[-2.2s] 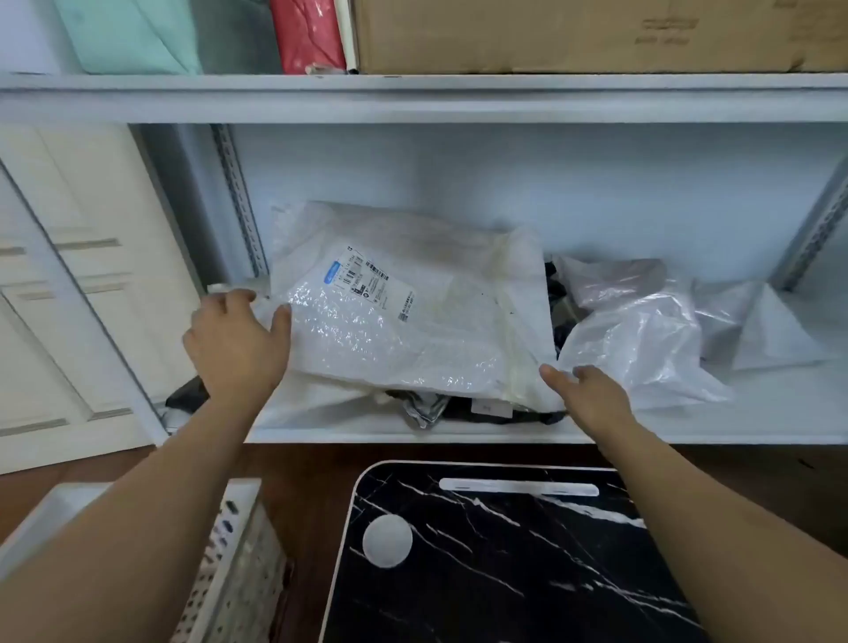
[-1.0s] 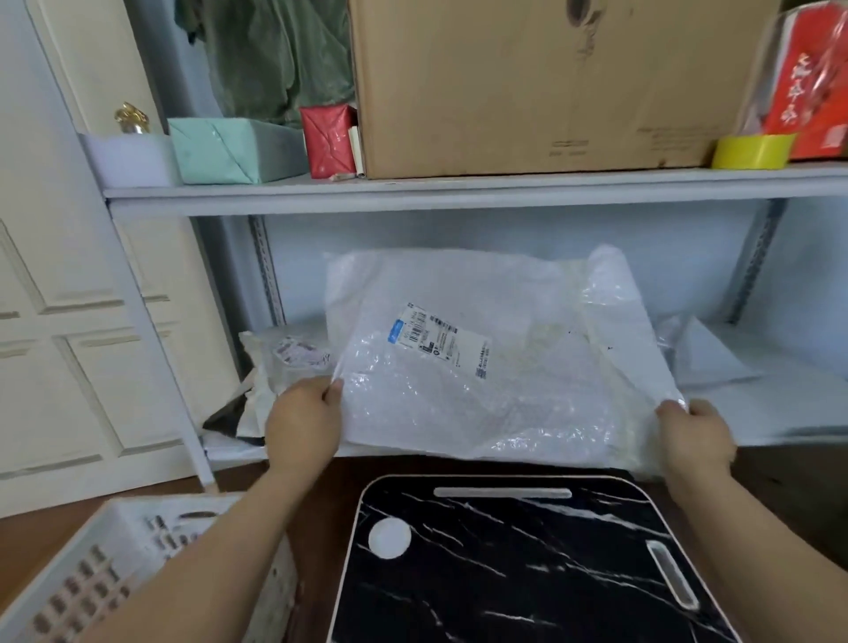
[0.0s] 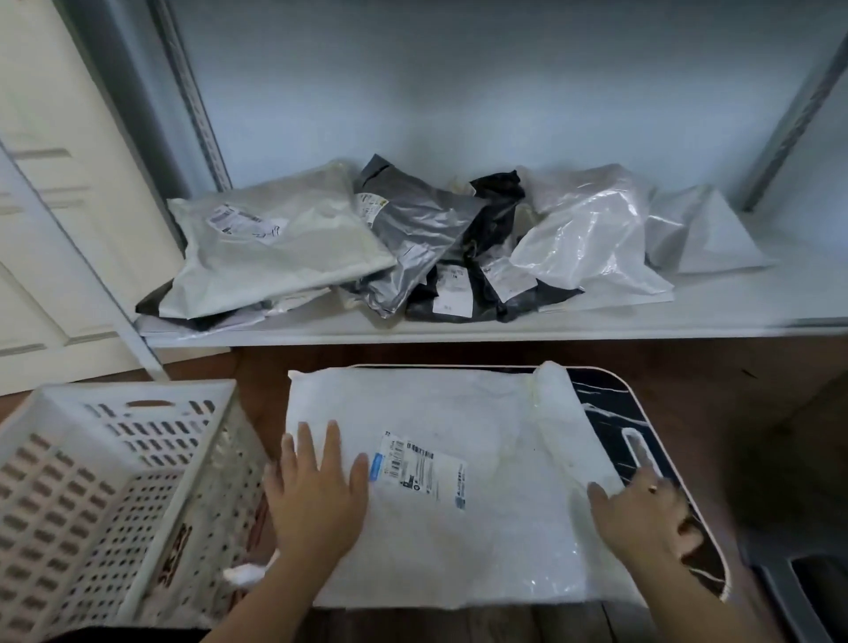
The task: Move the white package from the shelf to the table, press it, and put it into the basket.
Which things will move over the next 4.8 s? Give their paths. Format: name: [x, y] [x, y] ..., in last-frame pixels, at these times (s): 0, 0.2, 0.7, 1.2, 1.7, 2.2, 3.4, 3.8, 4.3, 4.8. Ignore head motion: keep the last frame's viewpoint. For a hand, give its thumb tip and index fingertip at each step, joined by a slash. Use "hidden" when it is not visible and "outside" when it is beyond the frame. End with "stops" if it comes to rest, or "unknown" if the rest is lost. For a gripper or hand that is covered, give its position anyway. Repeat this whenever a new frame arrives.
large white bubble mailer: [457, 488] [454, 481] [438, 477] [437, 490] [440, 483] [438, 475] [450, 472] [452, 478] stops
left hand: [362, 449]/[325, 417] [407, 428]/[388, 398] [405, 450]/[387, 421] [408, 463]/[389, 433] [409, 459]/[390, 432] [431, 431]/[412, 403] [461, 431]/[442, 413] [461, 432]/[442, 412] [461, 431]/[443, 414] [461, 427]/[445, 395]
right hand: [597, 483]/[650, 471] [462, 456]/[496, 406] [423, 468]/[447, 424] [422, 476]/[449, 435] [424, 480]/[450, 436] [453, 423]/[476, 393] [482, 435]/[496, 396] stops

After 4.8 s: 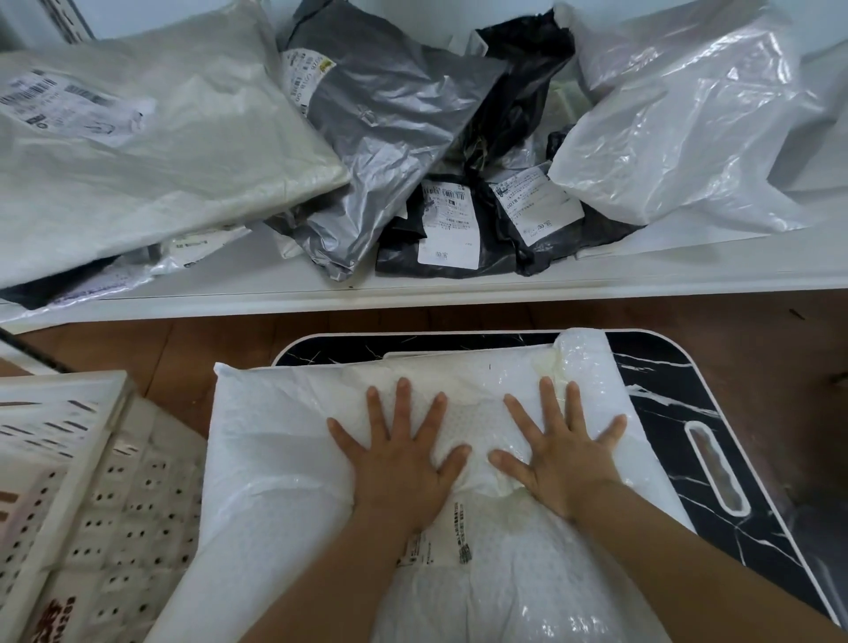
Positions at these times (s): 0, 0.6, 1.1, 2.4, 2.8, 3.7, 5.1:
large white bubble mailer: [450, 514] [449, 522] [444, 524] [443, 535] [444, 516] [448, 515] [448, 545]
left hand: [465, 440]/[439, 386] [321, 513]/[291, 457] [328, 520]/[297, 477] [472, 494]/[436, 419] [475, 489]/[444, 429] [476, 487]/[445, 432] [384, 557]/[347, 479]
right hand: [493, 450]/[511, 390] [334, 525]/[376, 459] [332, 524]/[360, 444] [491, 509]/[527, 433] [475, 507]/[498, 440] [499, 423]/[517, 365] [507, 583]/[527, 483]

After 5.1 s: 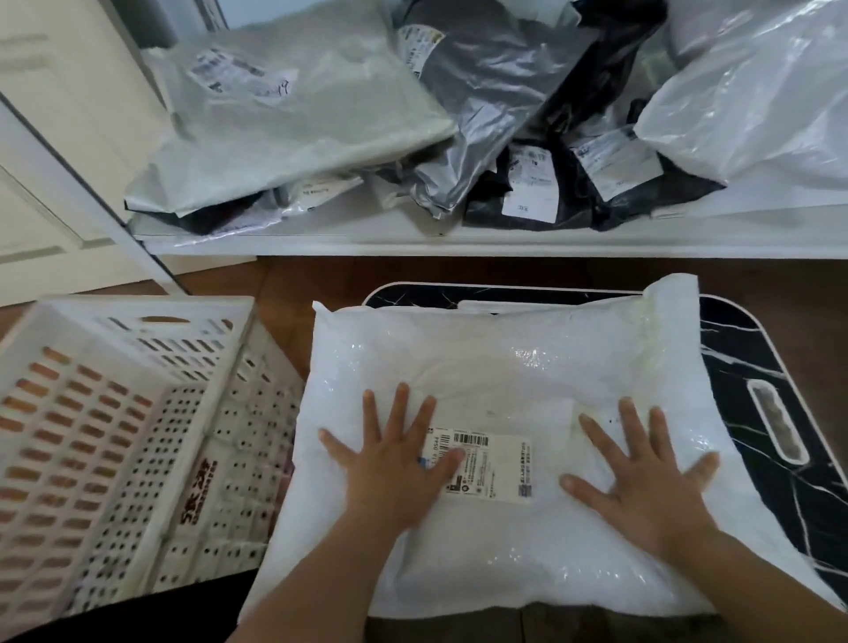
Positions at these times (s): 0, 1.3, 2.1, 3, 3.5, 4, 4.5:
large white bubble mailer: [517, 448] [510, 440] [521, 450] [519, 423] [539, 462] [598, 512] outside
left hand: [463, 449]/[431, 391] [468, 397]/[454, 353] [509, 523]/[467, 458] [540, 450]/[503, 404] [538, 543]/[546, 470] [490, 564]/[515, 499] [70, 542]/[146, 437]
right hand: [569, 476]/[588, 411] [478, 535]/[490, 437] [609, 522]/[624, 442] [602, 399]/[619, 347] [712, 449]/[736, 417] [784, 450]/[787, 427] [597, 374]/[596, 356]

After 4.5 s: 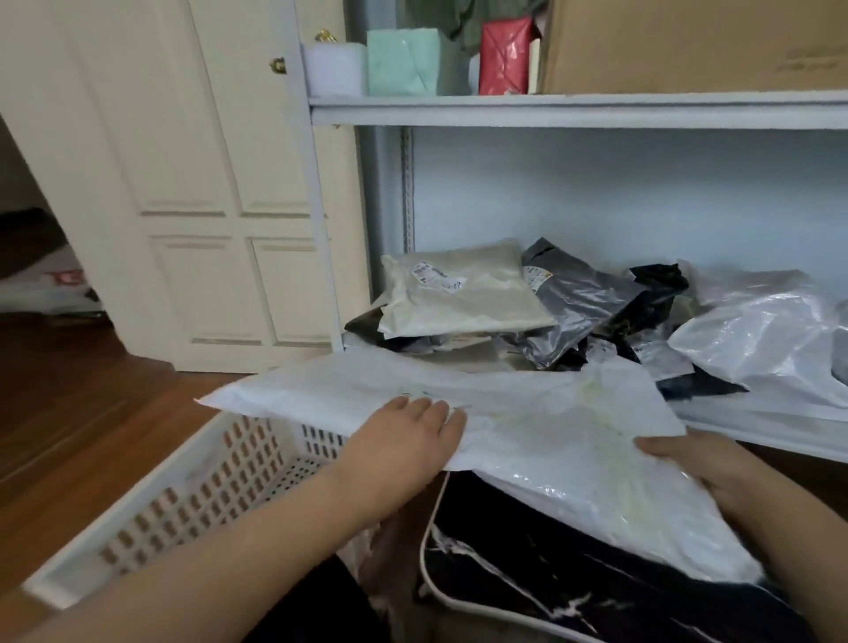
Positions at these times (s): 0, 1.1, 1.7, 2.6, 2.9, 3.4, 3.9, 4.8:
large white bubble mailer: [510, 431] [243, 467] [273, 481] [271, 543] [275, 539] [309, 460] stops
off-white package with handwritten label: [461, 292] [461, 292] [461, 292] [461, 292] [461, 292] [461, 292] [461, 292] [575, 284]
left hand: [408, 444]/[436, 415] [337, 468]/[339, 472] [334, 529]/[336, 534] [347, 557]/[340, 513] [337, 541]/[336, 512] [367, 424]/[363, 413] [455, 307]/[453, 324] [499, 301]/[490, 291]
right hand: [630, 450]/[633, 450] [331, 445]/[336, 427] [337, 458]/[321, 428] [340, 466]/[334, 441] [323, 457]/[325, 445] [400, 422]/[408, 409] [519, 400]/[526, 389] [647, 391]/[622, 406]

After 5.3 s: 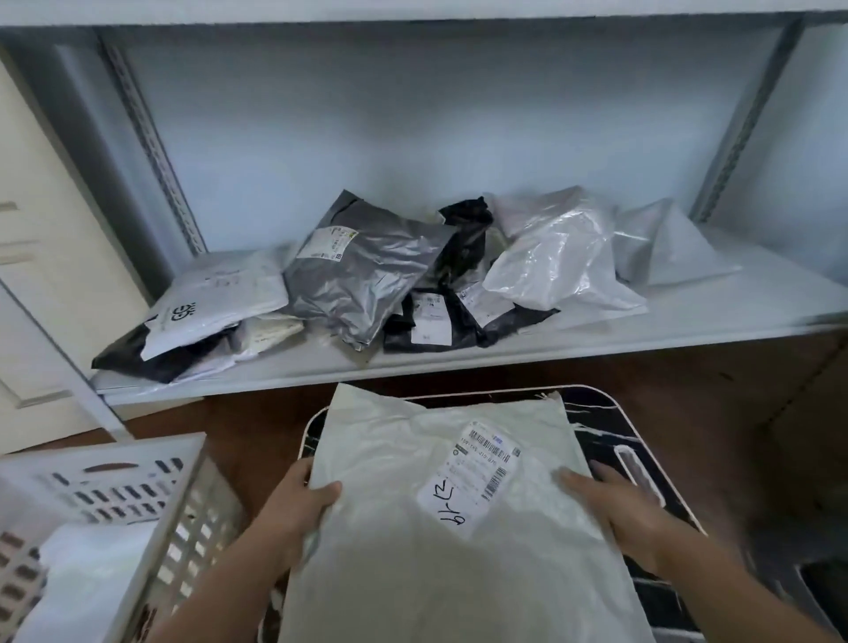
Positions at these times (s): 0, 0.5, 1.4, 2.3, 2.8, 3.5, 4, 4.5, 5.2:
off-white package with handwritten label: [457, 530] [435, 554] [440, 569] [444, 574] [443, 559] [435, 501] [431, 496] [446, 505] [451, 541]
left hand: [339, 493]/[331, 473] [405, 487]/[386, 453] [423, 508]/[401, 469] [420, 506]/[393, 471] [321, 490]/[302, 478] [423, 532]/[414, 513] [423, 530]/[412, 500] [382, 560]/[380, 564] [457, 551]/[451, 526]
right hand: [553, 473]/[570, 464] [450, 487]/[473, 436] [430, 525]/[450, 474] [500, 457]/[526, 434] [541, 470]/[537, 456] [453, 541]/[464, 507] [521, 512]/[540, 469] [550, 471]/[602, 453] [468, 549]/[466, 519]

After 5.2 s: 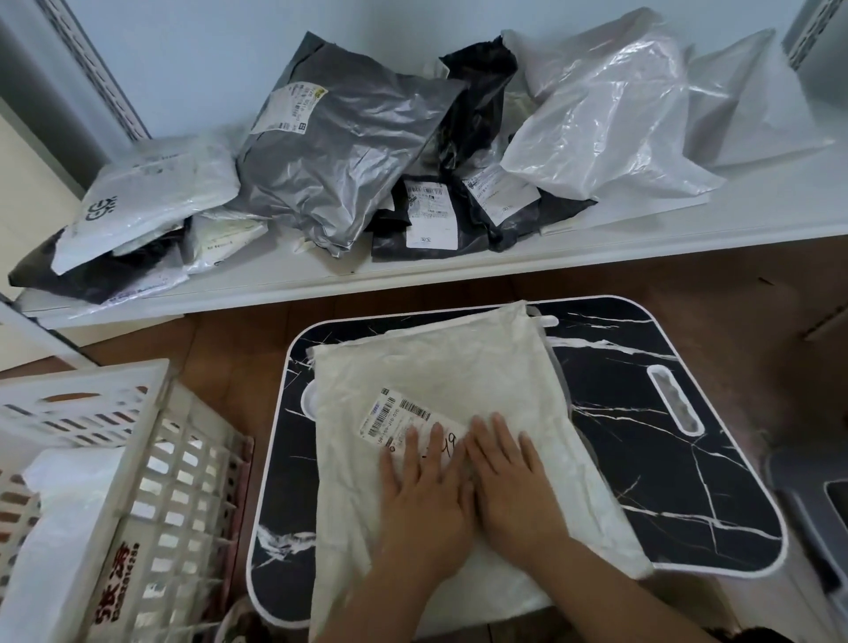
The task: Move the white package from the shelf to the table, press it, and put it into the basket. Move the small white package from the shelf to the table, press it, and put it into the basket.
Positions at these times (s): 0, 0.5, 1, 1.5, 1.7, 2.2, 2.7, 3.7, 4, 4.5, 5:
off-white package with handwritten label: [457, 464] [446, 464] [441, 462] [440, 437] [445, 448] [464, 485] outside outside [5, 617] [21, 597] [7, 588]
left hand: [465, 488]/[458, 459] [395, 491]/[375, 450] [418, 401]/[409, 361] [393, 399]/[365, 361] [361, 413]/[325, 379] [376, 470]/[368, 459] outside outside outside [133, 568]/[79, 552] [66, 472]/[51, 457]
right hand: [478, 485]/[475, 451] [472, 483]/[483, 445] [439, 406]/[432, 367] [493, 394]/[512, 352] [536, 401]/[562, 362] [553, 448]/[561, 447] [270, 394]/[286, 359] [37, 524]/[79, 446] [35, 567]/[62, 510] [14, 570]/[68, 527] [83, 475]/[89, 433]

